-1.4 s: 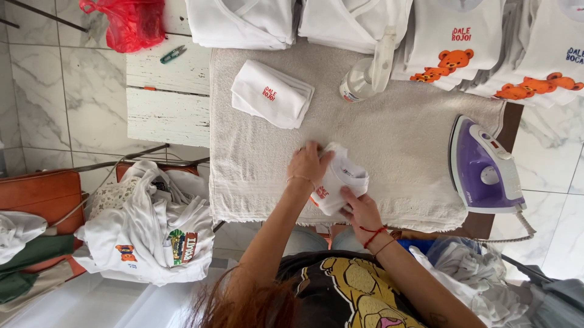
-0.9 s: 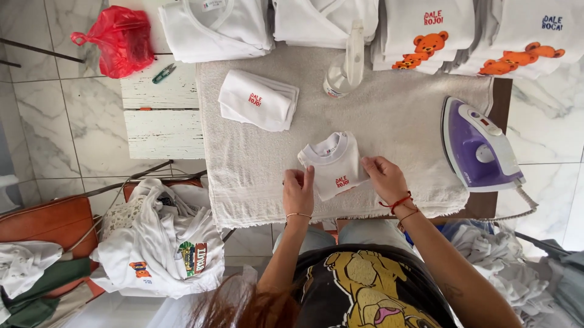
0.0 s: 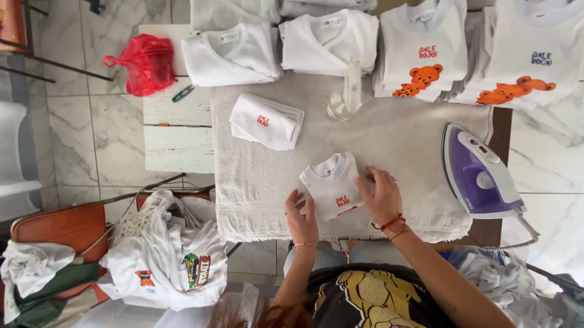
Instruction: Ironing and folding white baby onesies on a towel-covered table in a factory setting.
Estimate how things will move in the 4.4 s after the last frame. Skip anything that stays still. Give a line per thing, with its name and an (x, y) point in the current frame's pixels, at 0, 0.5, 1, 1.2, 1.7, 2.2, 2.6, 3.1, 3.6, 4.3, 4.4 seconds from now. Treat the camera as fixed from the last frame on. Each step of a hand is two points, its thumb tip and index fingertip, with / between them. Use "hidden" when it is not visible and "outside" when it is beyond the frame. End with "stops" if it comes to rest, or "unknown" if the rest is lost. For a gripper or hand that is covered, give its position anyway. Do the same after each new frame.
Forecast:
folded white onesie with red DALE ROJO print: (333, 185) (431, 94) (423, 29) (426, 39) stops
white long-sleeved baby romper: (146, 266) (146, 266) (146, 266) (146, 266) (146, 266) (137, 276) (120, 264) (320, 228) (367, 137) (342, 176) (342, 176)
purple and white iron: (480, 175) (480, 175) (480, 175) (480, 175) (480, 175) (480, 175) (480, 175) (480, 175) (480, 175) (478, 173) (468, 176)
left hand: (312, 196)/(299, 187) (412, 116)/(382, 95) (343, 203)/(344, 189) (301, 227)/(303, 217) (181, 272)/(182, 270) (140, 307)/(143, 305) outside (245, 286)/(245, 271) (202, 245)/(202, 250) (228, 205)/(224, 191) (229, 196)/(236, 168)
right hand: (353, 179)/(364, 168) (446, 89)/(460, 77) (434, 31)/outside (432, 62)/(434, 35) (211, 288)/(206, 282) (214, 281)/(214, 273) outside unknown

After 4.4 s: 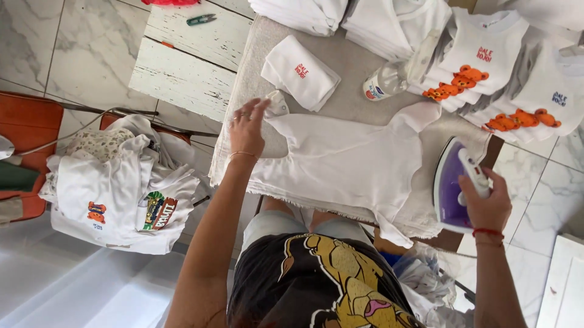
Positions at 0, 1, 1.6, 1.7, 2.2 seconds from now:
purple and white iron: (462, 187) (371, 148) (378, 166) (390, 175) (354, 185)
left hand: (250, 132)/(270, 106) (246, 117)/(236, 117) (239, 119)/(227, 115) (232, 129)/(219, 126) (233, 164)/(226, 168)
right hand: (463, 181)/(480, 173) (358, 151)/(359, 129) (363, 168)/(371, 144) (371, 180)/(380, 157) (344, 195)/(336, 174)

